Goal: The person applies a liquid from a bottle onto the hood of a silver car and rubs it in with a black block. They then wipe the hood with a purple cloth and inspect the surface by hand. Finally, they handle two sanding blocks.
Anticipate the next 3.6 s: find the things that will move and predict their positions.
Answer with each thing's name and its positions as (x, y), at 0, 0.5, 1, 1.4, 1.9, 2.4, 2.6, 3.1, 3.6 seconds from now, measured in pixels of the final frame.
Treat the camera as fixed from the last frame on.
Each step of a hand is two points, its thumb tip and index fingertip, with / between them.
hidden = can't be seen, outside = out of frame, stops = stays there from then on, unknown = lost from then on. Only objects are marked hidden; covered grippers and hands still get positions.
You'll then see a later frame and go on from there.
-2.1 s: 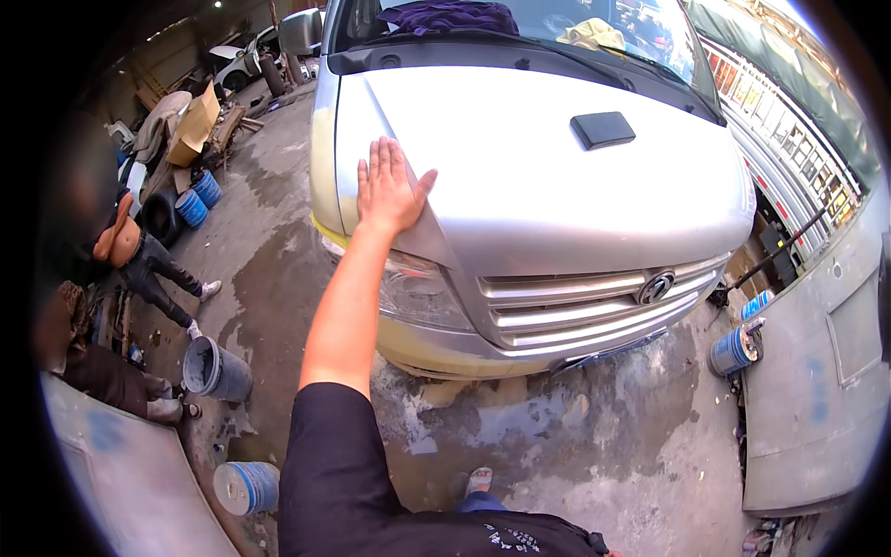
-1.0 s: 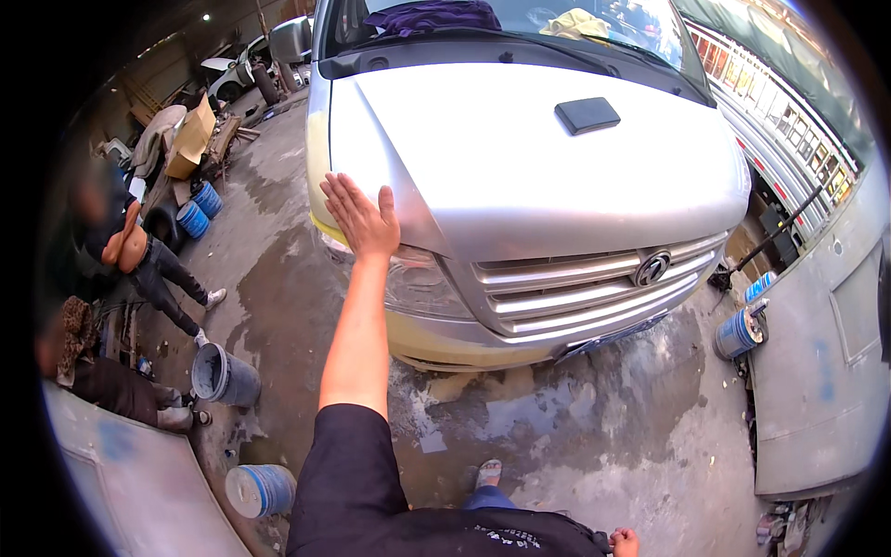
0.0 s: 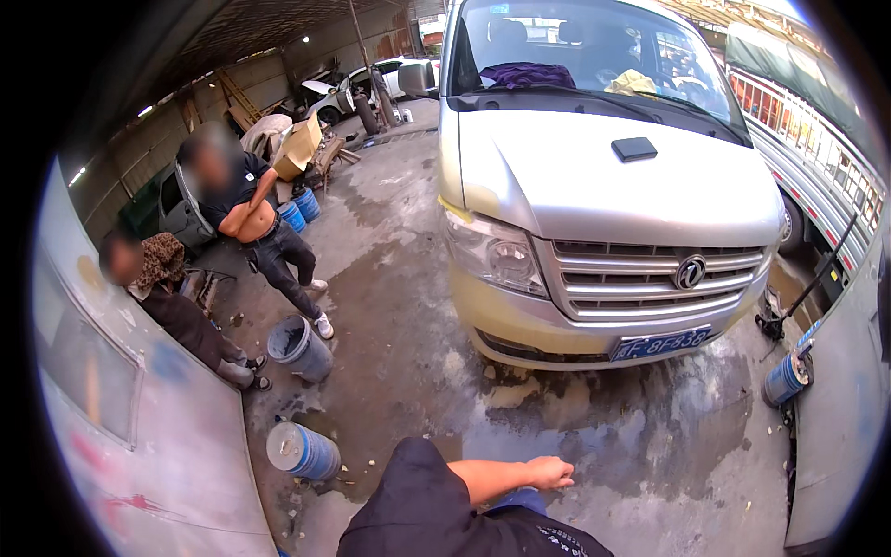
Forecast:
left hand: (570, 484)/(561, 480) (554, 552)/(556, 538) outside/(579, 545) (635, 548)/(636, 538) outside outside outside outside unknown
right hand: (614, 545)/(611, 546) outside outside outside outside outside outside outside outside

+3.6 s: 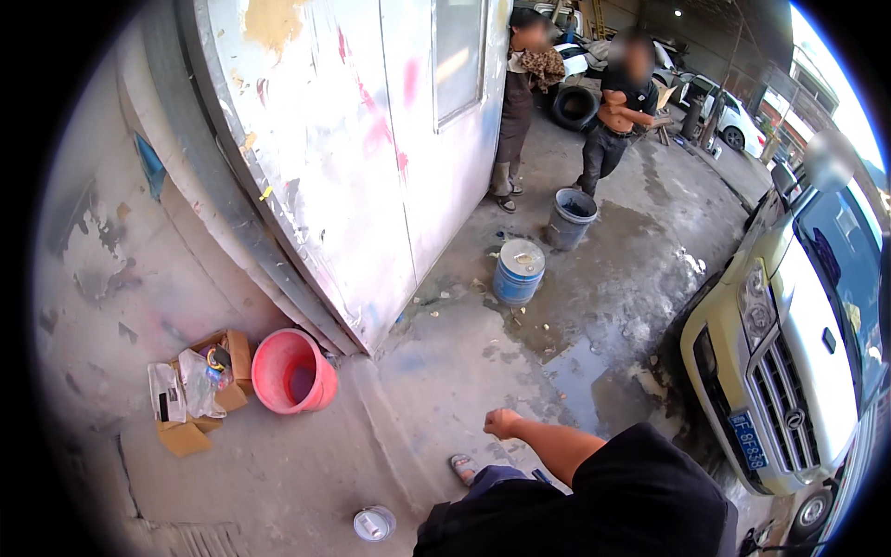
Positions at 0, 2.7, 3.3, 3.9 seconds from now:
wide metal putty scraper: hidden (228, 357) (215, 343) (217, 449)
left hand: (390, 555)/(393, 556) (235, 356)/(221, 361) (215, 345)/(215, 344) (212, 460)/(229, 442)
right hand: (487, 431)/(489, 429) (259, 481)/(264, 486) (266, 515)/(274, 519) (194, 465)/(223, 461)

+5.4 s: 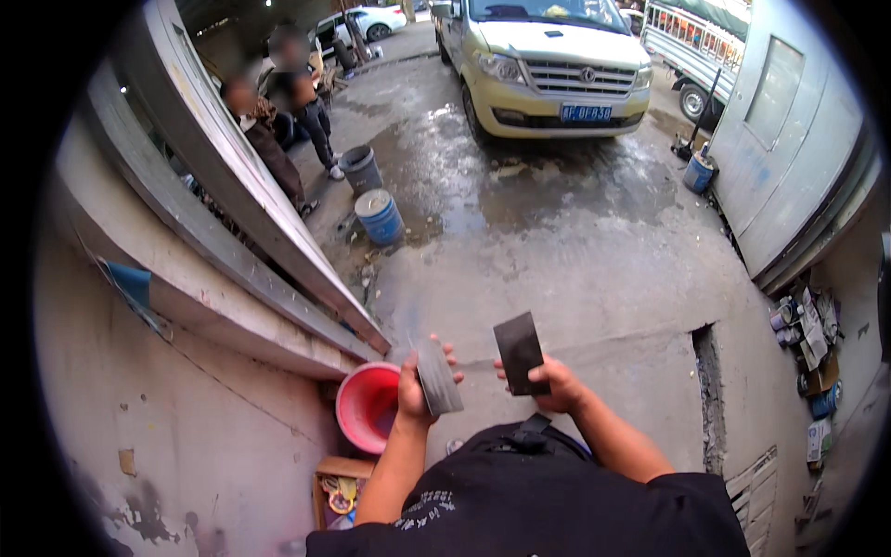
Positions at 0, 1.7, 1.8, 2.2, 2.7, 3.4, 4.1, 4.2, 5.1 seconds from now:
wide metal putty scraper: (437, 377) (412, 315) (412, 314) (432, 309) (447, 309) (447, 311) (453, 344) (471, 353) (415, 325)
narrow metal putty scraper: (521, 354) (471, 409) (470, 412) (478, 401) (471, 391) (471, 377) (484, 353) (498, 332) (472, 381)
left hand: (411, 352)/(435, 337) (406, 338)/(377, 285) (408, 338)/(380, 285) (440, 360)/(417, 283) (446, 390)/(441, 293) (440, 379)/(447, 316) (457, 375)/(460, 330) (462, 376)/(468, 340) (407, 355)/(402, 324)
right hand: (530, 373)/(506, 352) (476, 391)/(448, 372) (477, 392)/(449, 372) (481, 385)/(452, 364) (477, 379)/(447, 355) (483, 365)/(455, 340) (498, 332)/(480, 306) (509, 316)/(494, 289) (471, 372)/(448, 351)

